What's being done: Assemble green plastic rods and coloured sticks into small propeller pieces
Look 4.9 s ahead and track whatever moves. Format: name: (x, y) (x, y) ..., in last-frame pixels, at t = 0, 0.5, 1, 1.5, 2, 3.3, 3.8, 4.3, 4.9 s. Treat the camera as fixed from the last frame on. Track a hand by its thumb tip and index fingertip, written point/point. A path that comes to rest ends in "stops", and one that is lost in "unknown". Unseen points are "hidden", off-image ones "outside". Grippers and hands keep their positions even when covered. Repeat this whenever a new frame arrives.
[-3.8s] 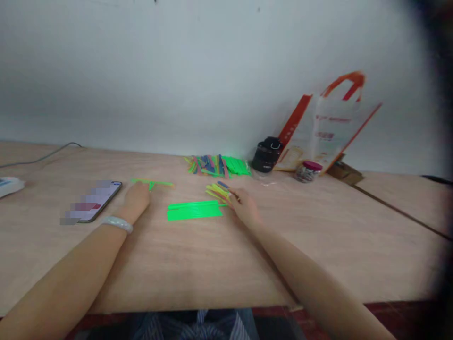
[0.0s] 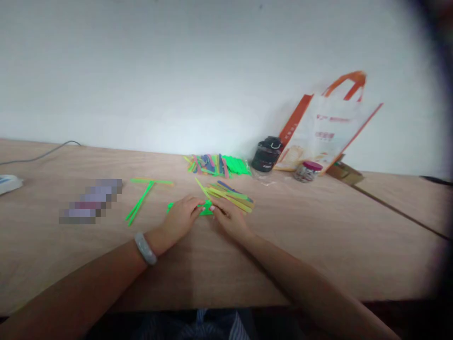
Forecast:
green plastic rod: (205, 202) (204, 203) (154, 183) (150, 185) (135, 208) stops
yellow propeller blade: (209, 198) (208, 199) (156, 181) (151, 183) stops
green plastic rod: hidden hidden hidden hidden hidden (208, 218) (209, 204) (209, 204) (206, 203)
yellow propeller blade: hidden hidden hidden hidden hidden (220, 193) (213, 198) stops
left hand: (202, 208)/(206, 206) (203, 207)/(203, 211) (155, 185)/(154, 184) (152, 185)/(150, 183) (204, 220)/(205, 219) (204, 218)/(205, 219) (200, 211)/(211, 203) (202, 209)/(209, 204) (198, 212)/(209, 206)
right hand: (212, 207)/(203, 203) (209, 210)/(200, 207) (215, 201)/(211, 194) (233, 193)/(230, 192) (231, 199)/(230, 200) (224, 198)/(219, 195) (216, 204)/(212, 207) (215, 203)/(212, 209) (213, 207)/(204, 206)

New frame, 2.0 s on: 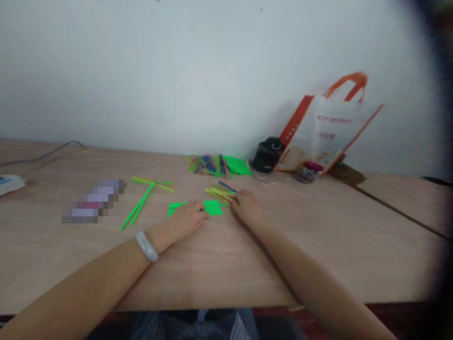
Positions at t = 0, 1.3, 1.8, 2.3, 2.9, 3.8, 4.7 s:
green plastic rod: hidden (210, 218) (210, 204) (210, 205) (207, 203) (156, 185) (152, 185)
yellow propeller blade: hidden (221, 194) (215, 199) (215, 199) (213, 199) (158, 181) (154, 180)
left hand: (206, 220)/(207, 219) (206, 218)/(206, 219) (201, 212)/(212, 203) (203, 210)/(210, 204) (199, 212)/(210, 206) (152, 188)/(154, 187) (151, 188)/(149, 186)
right hand: (232, 199)/(231, 200) (225, 199)/(220, 195) (217, 204)/(213, 208) (217, 204)/(213, 209) (215, 207)/(205, 206) (217, 202)/(212, 196) (234, 192)/(229, 190)

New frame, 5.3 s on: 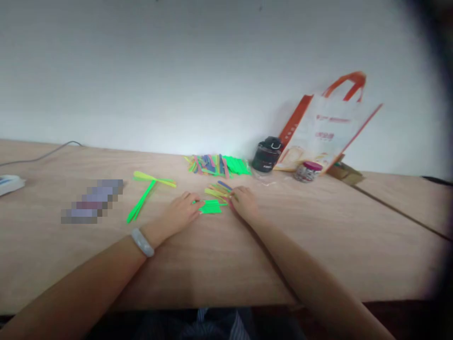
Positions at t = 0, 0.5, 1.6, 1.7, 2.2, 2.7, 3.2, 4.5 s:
green plastic rod: hidden (192, 220) (210, 200) (210, 201) (205, 201) (205, 202) (182, 183) (136, 204)
yellow propeller blade: hidden (222, 191) (212, 195) (212, 196) (211, 197) (211, 198) (185, 180) (153, 180)
left hand: (200, 211)/(203, 206) (208, 220)/(207, 218) (202, 207)/(211, 199) (202, 207)/(210, 199) (199, 208)/(207, 202) (199, 210)/(207, 204) (178, 193)/(185, 186) (199, 211)/(202, 204)
right hand: (231, 195)/(229, 196) (226, 193)/(221, 189) (216, 199)/(210, 198) (215, 200)/(209, 200) (213, 205)/(207, 209) (212, 208)/(203, 203) (216, 200)/(211, 189) (229, 201)/(228, 199)

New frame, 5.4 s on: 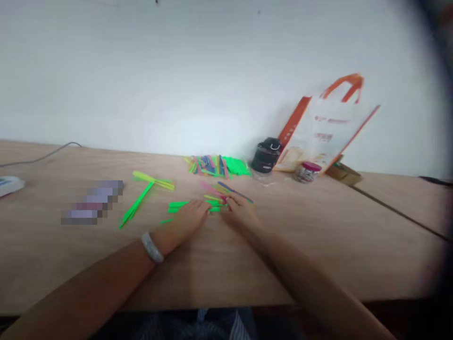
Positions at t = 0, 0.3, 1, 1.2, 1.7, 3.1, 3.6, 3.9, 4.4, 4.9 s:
green plastic rod: (185, 216) (185, 215) (182, 217) (181, 216) (181, 216) (151, 187) (135, 207) stops
pink propeller blade: (219, 195) (213, 199) (211, 199) (210, 198) (208, 199) (155, 184) stops
green plastic rod: hidden hidden hidden hidden hidden hidden hidden (211, 211) (195, 220) (211, 204)
yellow propeller blade: hidden hidden hidden hidden hidden hidden hidden hidden (225, 197) (216, 201)
left hand: (207, 212)/(210, 210) (204, 208)/(211, 203) (200, 208)/(207, 205) (200, 208)/(206, 205) (200, 208)/(205, 206) (153, 185)/(146, 187) (205, 218)/(208, 211) (209, 220)/(208, 215) (211, 221)/(212, 218) (206, 210)/(214, 204)
right hand: (226, 197)/(218, 199) (217, 202)/(211, 200) (213, 208)/(205, 202) (214, 209)/(205, 202) (212, 209)/(204, 203) (230, 200)/(227, 198) (230, 201)/(229, 201) (230, 198)/(228, 197) (224, 199)/(222, 199) (217, 202)/(214, 208)

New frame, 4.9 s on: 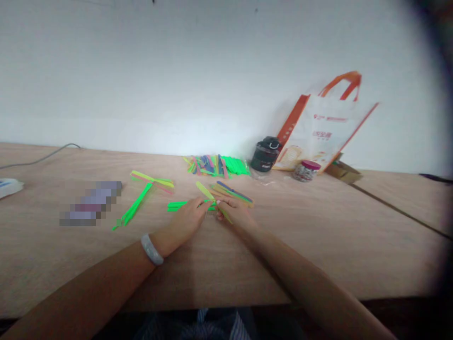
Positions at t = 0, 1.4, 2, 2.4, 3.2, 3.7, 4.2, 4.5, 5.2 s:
green plastic rod: (209, 204) (204, 203) (155, 183) (148, 187) (129, 211) stops
yellow propeller blade: (214, 200) (210, 200) (156, 180) (152, 181) (148, 184) stops
green plastic rod: hidden hidden hidden hidden hidden (192, 214) (192, 214) (207, 204) (208, 204)
orange propeller blade: hidden hidden hidden hidden hidden hidden (226, 195) (217, 201) (214, 199)
left hand: (205, 210)/(212, 204) (202, 210)/(208, 206) (154, 187)/(156, 183) (146, 190)/(144, 188) (192, 204)/(194, 199) (205, 218)/(204, 216) (206, 212)/(208, 211) (202, 210)/(211, 204) (203, 208)/(210, 204)
right hand: (216, 202)/(213, 207) (214, 207)/(205, 209) (218, 200)/(213, 191) (220, 198)/(216, 191) (229, 200)/(229, 197) (229, 198)/(228, 198) (229, 194)/(226, 195) (218, 200)/(215, 200) (214, 201)/(211, 204)

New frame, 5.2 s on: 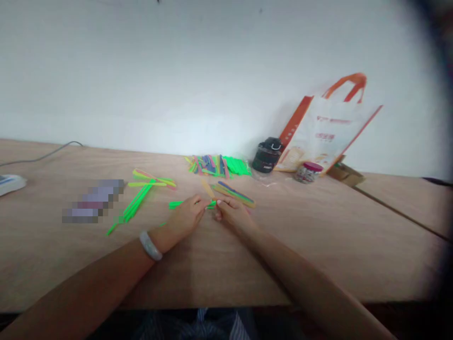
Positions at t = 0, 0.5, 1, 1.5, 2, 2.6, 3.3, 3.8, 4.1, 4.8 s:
green plastic rod: (210, 204) (187, 214) (206, 203) (204, 202) (151, 180) (149, 185) (134, 209) stops
orange propeller blade: (215, 199) (215, 199) (213, 200) (209, 199) (152, 177) (151, 182) hidden hidden hidden hidden
green plastic rod: hidden hidden hidden hidden hidden hidden (206, 209) (198, 214) (192, 217) (189, 212)
left hand: (205, 208)/(212, 204) (204, 208)/(211, 203) (202, 209)/(209, 205) (201, 209)/(208, 207) (149, 179)/(150, 176) (148, 182)/(148, 182) (205, 217)/(206, 214) (204, 215)/(207, 213) stops
right hand: (216, 201)/(212, 204) (216, 201)/(213, 206) (214, 206)/(206, 205) (213, 207)/(203, 204) (215, 203)/(210, 196) (236, 193)/(232, 189) (233, 200)/(233, 199) stops

